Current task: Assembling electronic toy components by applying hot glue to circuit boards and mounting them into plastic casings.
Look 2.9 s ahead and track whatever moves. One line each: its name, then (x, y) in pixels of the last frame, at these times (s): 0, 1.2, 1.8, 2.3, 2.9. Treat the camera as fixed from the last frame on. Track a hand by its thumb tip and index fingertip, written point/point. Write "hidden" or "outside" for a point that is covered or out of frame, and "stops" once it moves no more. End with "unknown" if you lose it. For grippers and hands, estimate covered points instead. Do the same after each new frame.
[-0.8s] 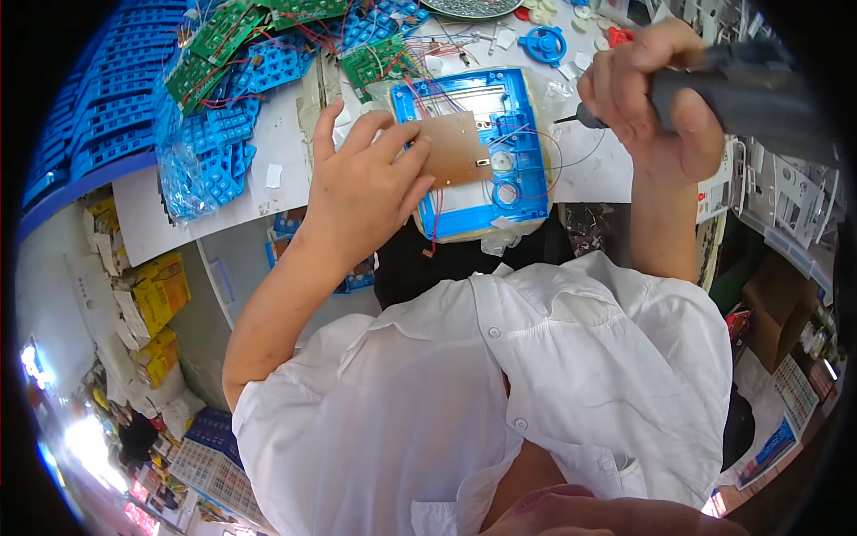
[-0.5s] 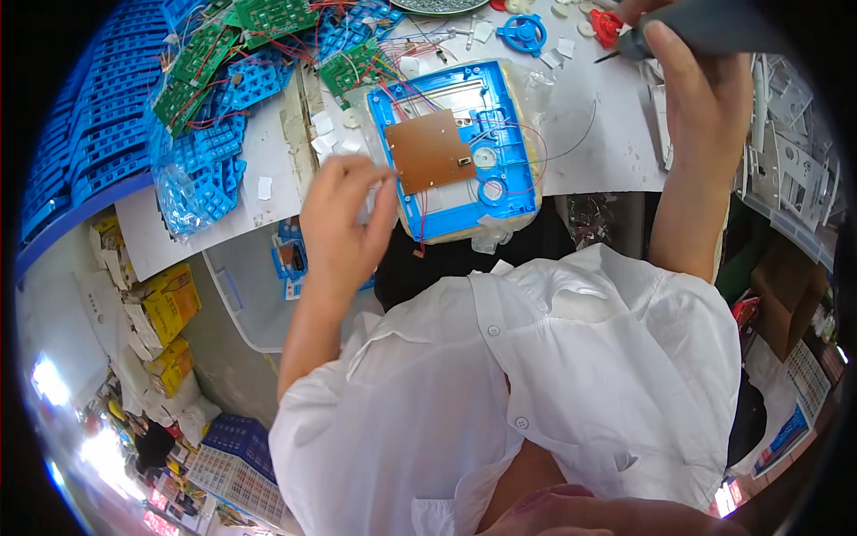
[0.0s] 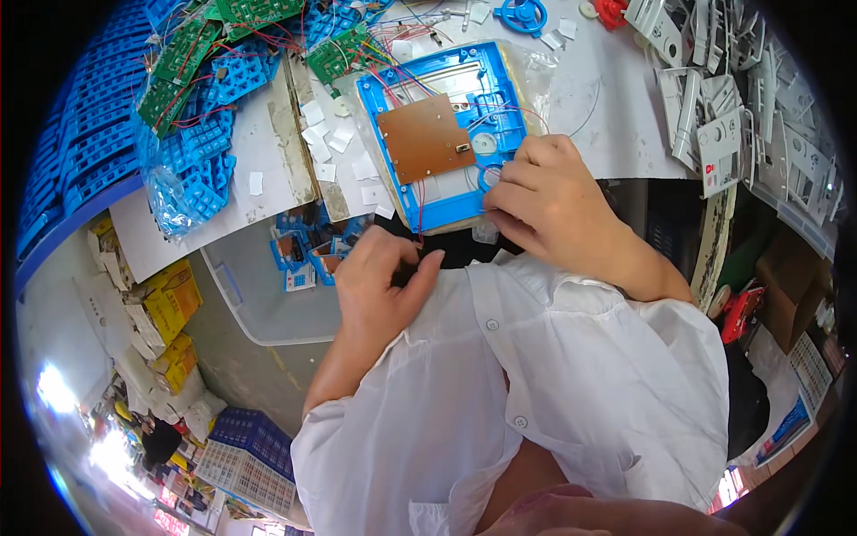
tiny brown circuit board with red wires: (416, 245) (435, 196) stops
left hand: (431, 255)/(416, 257) (442, 207)/(447, 214) (433, 213)/(445, 210) (435, 218)/(438, 211) (435, 216)/(436, 212)
right hand: (498, 217)/(496, 204) (453, 184)/(446, 175) stops

